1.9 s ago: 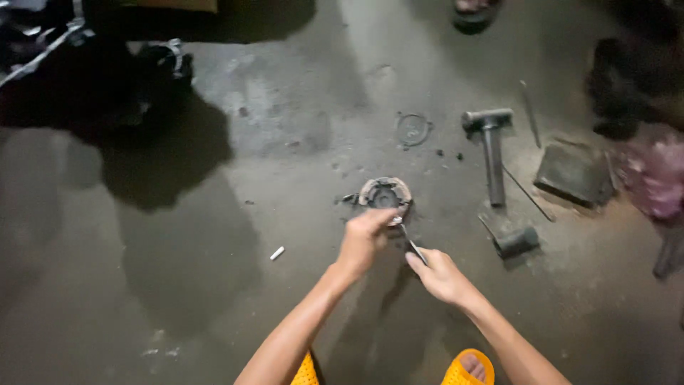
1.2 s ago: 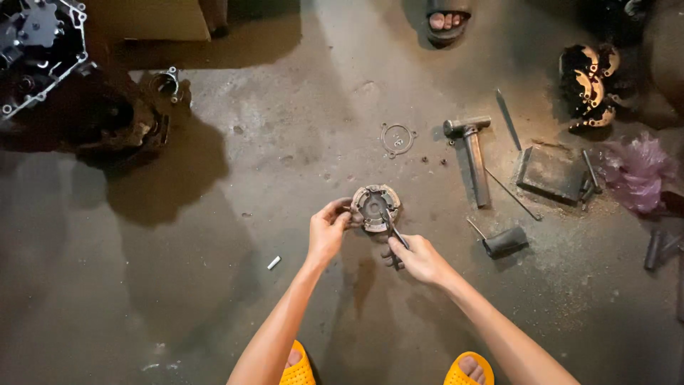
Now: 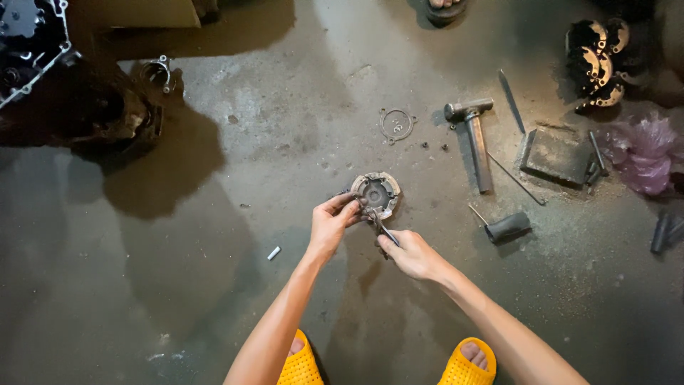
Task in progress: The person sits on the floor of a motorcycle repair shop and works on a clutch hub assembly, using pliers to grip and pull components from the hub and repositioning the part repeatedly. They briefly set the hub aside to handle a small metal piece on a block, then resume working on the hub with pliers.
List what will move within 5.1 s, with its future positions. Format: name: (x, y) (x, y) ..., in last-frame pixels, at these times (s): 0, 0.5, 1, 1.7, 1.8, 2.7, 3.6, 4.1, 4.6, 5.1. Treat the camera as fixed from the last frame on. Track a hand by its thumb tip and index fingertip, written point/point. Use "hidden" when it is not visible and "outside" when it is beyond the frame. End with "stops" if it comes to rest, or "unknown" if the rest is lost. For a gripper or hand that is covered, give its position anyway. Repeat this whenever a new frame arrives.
dark metal pliers: (385, 231) (385, 234) (388, 236) (384, 236) (386, 236) (397, 208) (404, 181) (420, 207) (411, 198) (415, 200)
left hand: (355, 203)/(356, 194) (367, 219)/(374, 215) (366, 222)/(376, 218) (363, 216)/(373, 216) (365, 216)/(374, 215) (380, 229)/(383, 224) (369, 219)/(362, 207) (343, 204)/(339, 183) (354, 210)/(355, 204) (397, 220)/(397, 218)
right hand: (381, 239)/(392, 258) (385, 246)/(399, 264) (385, 244)/(395, 264) (378, 253)/(384, 261) (380, 252)/(384, 261) (388, 221)/(391, 225) (400, 193)/(398, 193) (414, 215)/(410, 218) (395, 210)/(394, 209) (406, 212)/(407, 214)

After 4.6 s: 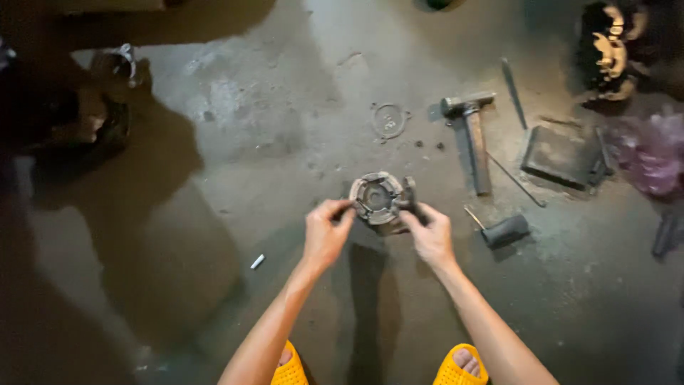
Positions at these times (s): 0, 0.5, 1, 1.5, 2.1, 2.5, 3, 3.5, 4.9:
round clutch hub assembly: (376, 198) (383, 193) (379, 197) (379, 200) (374, 208) (386, 197) (381, 194) (383, 195) (381, 221)
dark metal pliers: (414, 202) (419, 203) (434, 202) (422, 192) (401, 184) (418, 211) (397, 212) (424, 212) (433, 225)
thin hooked metal rod: (516, 181) (516, 181) (516, 181) (516, 181) (516, 181) (516, 181) (516, 181) (516, 181) (533, 185)
left hand: (353, 217)/(354, 211) (399, 228)/(399, 226) (392, 213)/(387, 213) (392, 218)/(386, 214) (385, 245)/(361, 222) (350, 216)/(343, 202) (382, 237)/(382, 229) (391, 224)/(389, 222) (372, 255)/(380, 198)
right hand: (397, 216)/(396, 214) (408, 216)/(409, 218) (422, 211)/(420, 215) (415, 205)/(413, 206) (397, 195)/(399, 193) (412, 217)/(408, 221) (387, 227)/(390, 227) (414, 225)/(415, 225) (523, 201)/(536, 191)

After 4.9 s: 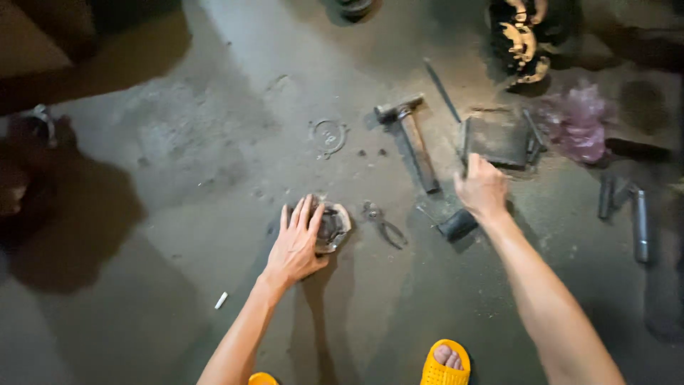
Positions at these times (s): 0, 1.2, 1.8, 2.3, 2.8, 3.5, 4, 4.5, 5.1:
round clutch hub assembly: (325, 227) (331, 233) (332, 234) (330, 234) (326, 243) (322, 231) (330, 226) (338, 229) (335, 229)
thin hooked metal rod: (463, 163) (331, 236) (326, 245) (317, 244) (336, 235) (361, 223) (332, 221) (331, 239) (324, 239)
left hand: (324, 262)/(319, 204) (323, 242)/(311, 217) (324, 240)/(311, 224) (323, 239)/(309, 227) (320, 241)/(311, 235) (330, 242)/(312, 211) (335, 261)/(314, 237) (329, 237)/(315, 218) (327, 235)/(314, 221)
right hand: (459, 179)/(468, 168) (349, 243)/(349, 245) (344, 255)/(336, 249) (336, 255)/(326, 248) (326, 241)/(330, 246) (380, 227)/(385, 226) (347, 222)/(353, 225) (348, 248)/(347, 247) (343, 248)/(333, 241)

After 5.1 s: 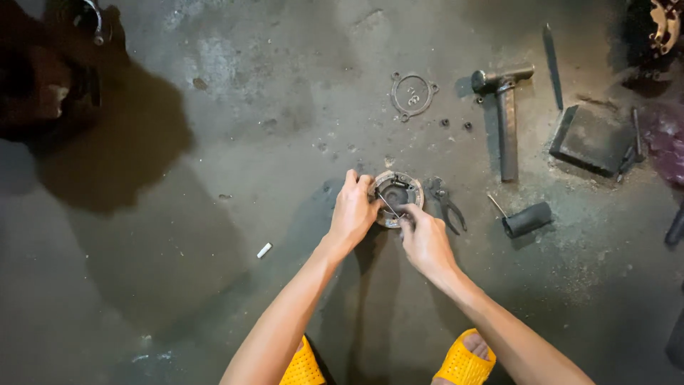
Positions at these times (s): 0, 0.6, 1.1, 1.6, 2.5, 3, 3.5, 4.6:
thin hooked metal rod: (392, 210) hidden hidden (414, 195) (411, 195) (398, 205) (390, 203) (492, 189)
left hand: (383, 203)/(372, 185) (371, 185)/(371, 187) (381, 223)/(390, 184) (394, 225)/(372, 197) (385, 201)/(379, 177) (388, 200)/(377, 181) (387, 200)/(374, 188) (376, 188)/(367, 178)
right hand: (406, 222)/(394, 212) (396, 204)/(395, 210) (444, 203)/(448, 203) (430, 198)/(430, 198) (424, 202)/(425, 202) (413, 216)/(407, 211) (409, 213)/(397, 208) (443, 220)/(459, 197)

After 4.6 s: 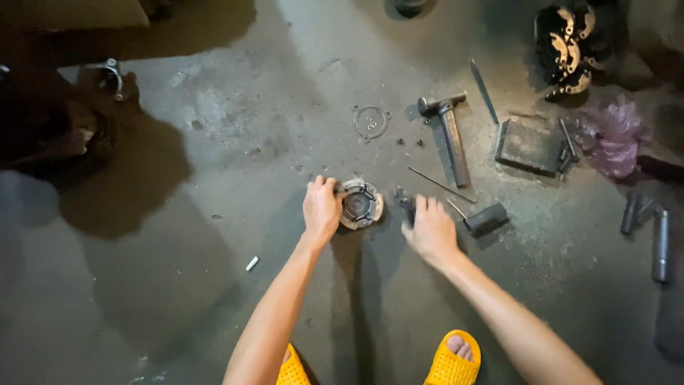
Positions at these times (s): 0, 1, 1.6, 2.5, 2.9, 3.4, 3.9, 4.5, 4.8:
round clutch hub assembly: (358, 204) (357, 200) (355, 198) (348, 192) (349, 193) (347, 195) (345, 197) (347, 204) (345, 205)
dark metal pliers: (408, 209) (399, 209) (401, 191) (386, 191) (384, 187) (403, 195) stops
metal ring with three eyelets: (370, 122) (370, 122) (370, 122) (370, 122) (370, 122) (370, 122) (363, 132) (348, 158) (354, 163)
left hand: (347, 198)/(338, 190) (367, 223)/(347, 179) (352, 210)/(360, 179) (339, 216)/(345, 174) (348, 204)/(336, 176) (350, 226)/(334, 178) (331, 222)/(332, 179) (335, 215)/(330, 192) (333, 214)/(330, 192)
right hand: (411, 224)/(420, 202) (390, 197)/(383, 195) (396, 186)/(388, 180) (382, 187)/(374, 185) (379, 182)/(375, 179) (393, 143)/(395, 136) (367, 121)/(373, 111) (354, 159)/(361, 140) (360, 157)/(368, 140)

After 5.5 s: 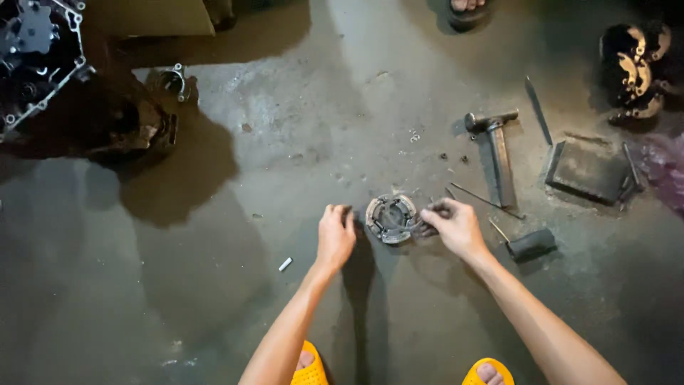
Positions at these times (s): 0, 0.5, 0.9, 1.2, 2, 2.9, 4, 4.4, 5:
dark metal pliers: (453, 216) (453, 216) (453, 216) (453, 216) (458, 210) (543, 255) (412, 208) (411, 215) (425, 227)
metal ring with three eyelets: (415, 218) (390, 228) (388, 221) (386, 217) (382, 221) hidden hidden hidden (390, 205)
left hand: (355, 218)/(353, 211) (367, 230)/(365, 233) (365, 232)/(364, 236) (366, 233)/(364, 236) (408, 145)/(401, 140) (404, 147)/(404, 140) (395, 196)/(394, 193) (397, 200)/(396, 198) (360, 206)/(361, 199)
right hand: (423, 211)/(427, 209) (412, 225)/(414, 223) (405, 222)/(409, 219) (395, 209)/(411, 197) (444, 237)/(463, 229) (496, 222)/(516, 218) (409, 214)/(407, 227) (408, 216)/(410, 231) (422, 223)/(418, 235)

